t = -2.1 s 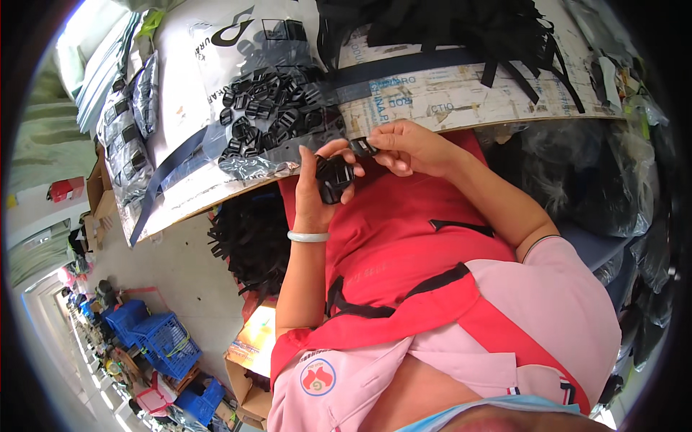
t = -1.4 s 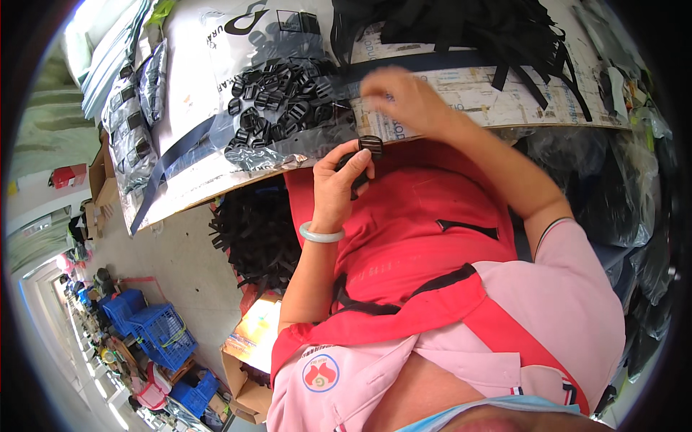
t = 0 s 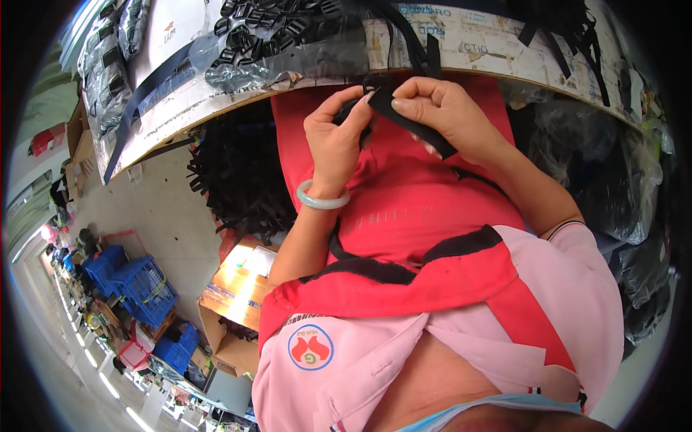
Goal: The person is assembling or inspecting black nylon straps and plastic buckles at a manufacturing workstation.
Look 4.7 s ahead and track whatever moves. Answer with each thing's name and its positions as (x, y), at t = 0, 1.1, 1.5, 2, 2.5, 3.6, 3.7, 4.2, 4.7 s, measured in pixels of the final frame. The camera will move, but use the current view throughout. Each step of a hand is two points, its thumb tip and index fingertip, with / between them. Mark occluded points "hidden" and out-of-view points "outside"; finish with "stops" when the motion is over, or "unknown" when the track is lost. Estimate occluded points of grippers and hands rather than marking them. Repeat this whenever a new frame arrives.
handful of black plastic buckles: (348, 114) (360, 140) (350, 130) (299, 176) (307, 162) (333, 158) (331, 156) (326, 148) (331, 148)
black plastic buckle: (371, 89) (376, 105) (377, 110) (339, 171) hidden hidden hidden hidden hidden
black nylon strap: (411, 122) (388, 117) (393, 131) (354, 142) (327, 169) hidden hidden hidden hidden
black plastic buckle: hidden hidden hidden hidden hidden (331, 121) (328, 120) (346, 118) (357, 115)
left hand: (370, 100)/(371, 94) (366, 108)/(374, 103) (375, 116)/(373, 107) (324, 171)/(328, 160) (322, 139)/(323, 125) (332, 128)/(340, 127) (329, 126)/(337, 126) (348, 131)/(349, 121) (356, 133)/(353, 121)
right hand: (399, 101)/(396, 111) (389, 117)/(385, 104) (389, 124)/(403, 133) (369, 119)/(373, 127) (328, 157)/(333, 158) (381, 100)/(376, 95) (396, 60)/(382, 55) (362, 127)/(367, 138) (367, 109)/(357, 113)

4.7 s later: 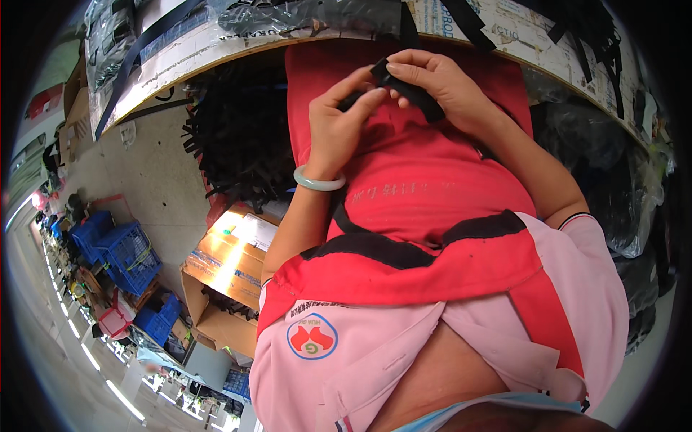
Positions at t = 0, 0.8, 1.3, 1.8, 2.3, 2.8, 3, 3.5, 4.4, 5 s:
handful of black plastic buckles: (348, 104) (345, 95) (210, 178) (335, 114) (358, 118) (362, 119) (346, 105) (351, 104) (353, 97) hidden
black nylon strap: (418, 97) (389, 93) (278, 108) hidden hidden hidden hidden hidden hidden hidden
black plastic buckle: hidden hidden hidden hidden (359, 75) (367, 74) (368, 77) (377, 78) (381, 77) (388, 80)
black nylon strap: hidden hidden (452, 2) (456, 14) (435, 106) (416, 106) (416, 108) (422, 107) (404, 93) (399, 92)
left hand: (377, 91)/(375, 79) (372, 84)/(373, 74) (197, 153)/(197, 144) (339, 87)/(342, 84) (368, 80)/(377, 77) (371, 85)/(382, 88) (370, 85)/(374, 80) (374, 90)/(375, 76) (378, 80)/(381, 76) (385, 88)/(386, 77)
right hand: (395, 65)/(381, 70) (394, 66)/(391, 63) (468, 48)/(474, 39) (478, 51)/(484, 43) (419, 90)/(405, 75) (391, 74)/(376, 64) (390, 78)/(390, 89) (394, 60)/(383, 69) (409, 78)/(403, 80) (398, 73)/(396, 66)

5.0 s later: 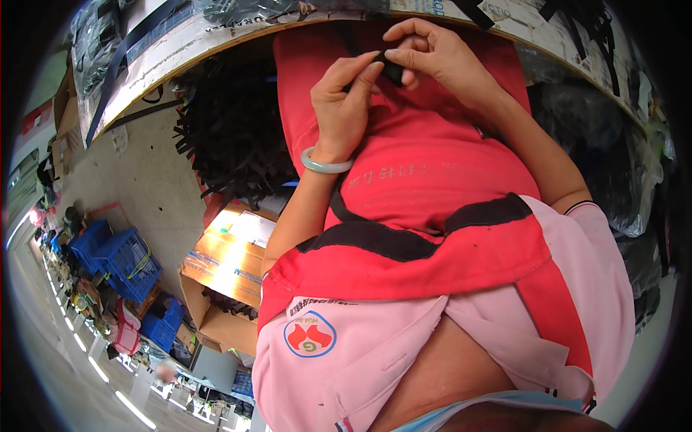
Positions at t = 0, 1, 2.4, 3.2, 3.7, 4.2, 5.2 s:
handful of black plastic buckles: hidden (302, 110) (361, 100) (354, 121) (361, 108) (354, 81) (345, 85)
black plastic buckle: hidden hidden (376, 67) (410, 108) (377, 51) (383, 46) (378, 43)
black nylon strap: hidden outside outside (433, 106) (414, 115) (405, 100) (381, 91)
left hand: (379, 69)/(380, 57) (293, 84)/(293, 73) (364, 63)/(377, 70) (399, 113)/(412, 100) (368, 60)/(383, 56) (382, 65)/(379, 47) (372, 66)/(370, 51)
right hand: (392, 53)/(389, 47) (479, 30)/(482, 25) (499, 9)/(505, 3) (492, 140)/(511, 129) (432, 47)/(424, 60) (409, 43)/(402, 59) (391, 39)/(374, 42)

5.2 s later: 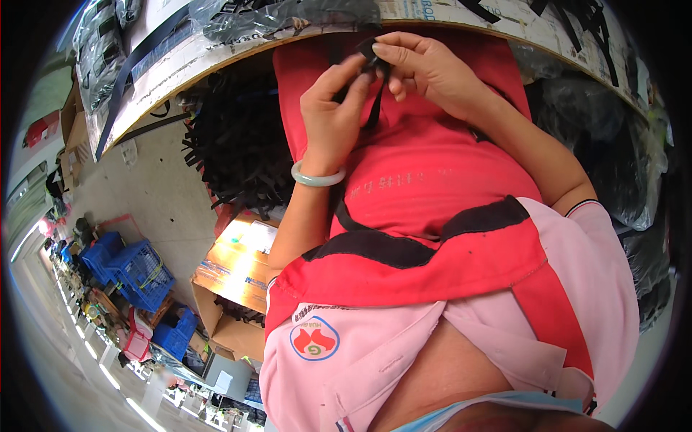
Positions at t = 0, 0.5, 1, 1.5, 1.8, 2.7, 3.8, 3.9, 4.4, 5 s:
handful of black plastic buckles: (342, 95) (350, 98) (325, 108) (302, 133) (314, 131) (349, 125) (344, 116) (344, 112) hidden hidden
black plastic buckle: (371, 52) (360, 55) (361, 86) (347, 121) (305, 150) hidden hidden hidden hidden hidden
black nylon strap: (377, 99) (387, 75) (369, 103) (351, 141) (322, 102) hidden hidden hidden hidden hidden
black plastic buckle: hidden hidden hidden hidden hidden (348, 79) (355, 69) (353, 65) (367, 83) hidden
black nylon strap: (480, 11) (480, 11) (480, 11) (480, 11) (480, 11) (413, 106) (380, 83) (376, 75) (373, 102) hidden
left hand: (367, 76)/(364, 61) (357, 61)/(360, 57) (353, 94)/(358, 85) (338, 124)/(339, 114) (296, 156)/(299, 147) (352, 89)/(366, 89) (344, 64)/(357, 64) (345, 63)/(353, 60) (359, 83)/(363, 77) (251, 137)/(252, 122)
right hand: (383, 48)/(368, 51) (391, 61)/(389, 52) (379, 70)/(379, 81) (357, 105)/(356, 113) (380, 57)/(381, 61) (380, 76)/(378, 86) (376, 61)/(366, 54) (375, 59)/(371, 52) (377, 75)/(378, 87) (464, 8)/(471, 1)

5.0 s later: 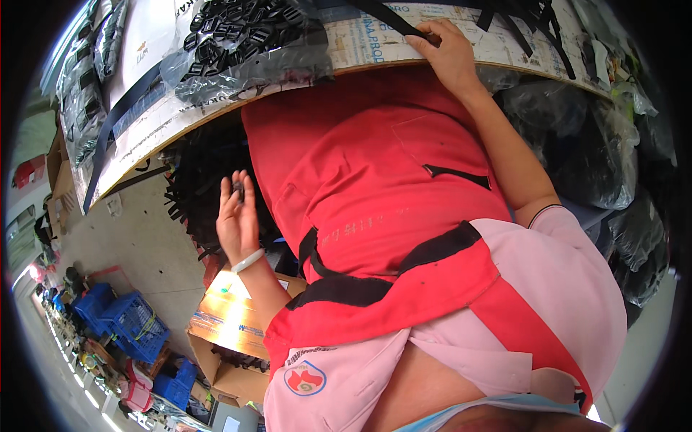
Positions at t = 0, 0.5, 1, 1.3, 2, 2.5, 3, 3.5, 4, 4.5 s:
black plastic buckle: (239, 192) (294, 124) (311, 120) (314, 116) (320, 124) (332, 127) (337, 124) (319, 121) (332, 128) hidden
black nylon strap: (389, 18) (400, 148) (371, 145) (369, 144) (380, 148) (382, 159) (385, 153) (360, 148) (335, 150) hidden
left hand: (229, 192)/(228, 177) (287, 135)/(297, 128) (321, 130)/(319, 118) (319, 128)/(316, 116) (320, 131)/(319, 118) (313, 128)/(325, 117) (329, 129)/(335, 115) (317, 125)/(320, 114) (324, 134)/(324, 123) (211, 178)/(201, 165)
right hand: (412, 40)/(419, 31) (357, 93)/(347, 89) (322, 113)/(328, 127) (320, 100)/(319, 107) (323, 110)/(321, 119) (330, 132)/(320, 110) (346, 125)/(336, 109) (345, 124)/(360, 131) (338, 118)/(344, 130) (433, 23)/(437, 16)

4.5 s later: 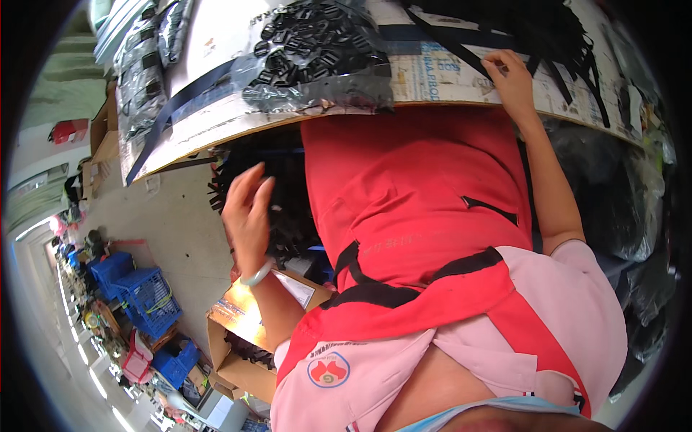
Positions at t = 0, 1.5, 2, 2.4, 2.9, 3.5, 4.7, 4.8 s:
handful of black plastic buckles: hidden (365, 119) (362, 143) (364, 145) (373, 160) (369, 148) (325, 168) (333, 168)
black plastic buckle: hidden (360, 91) (392, 122) (385, 120) (387, 117) (392, 121) hidden hidden
black nylon strap: (454, 48) (465, 163) (453, 171) (443, 169) (438, 169) (407, 147) hidden hidden
left hand: (268, 182)/(260, 168) (369, 92)/(374, 95) (388, 134)/(385, 126) (386, 134)/(388, 126) (381, 131)/(381, 122) (389, 130)/(389, 122) (325, 158)/(327, 141) (334, 158)/(337, 140)
right hand: (482, 66)/(486, 59) (431, 108)/(417, 104) (400, 124)/(398, 122) (402, 119)/(404, 131) (399, 117)/(392, 117) (406, 130)/(407, 120) outside (383, 3)/outside

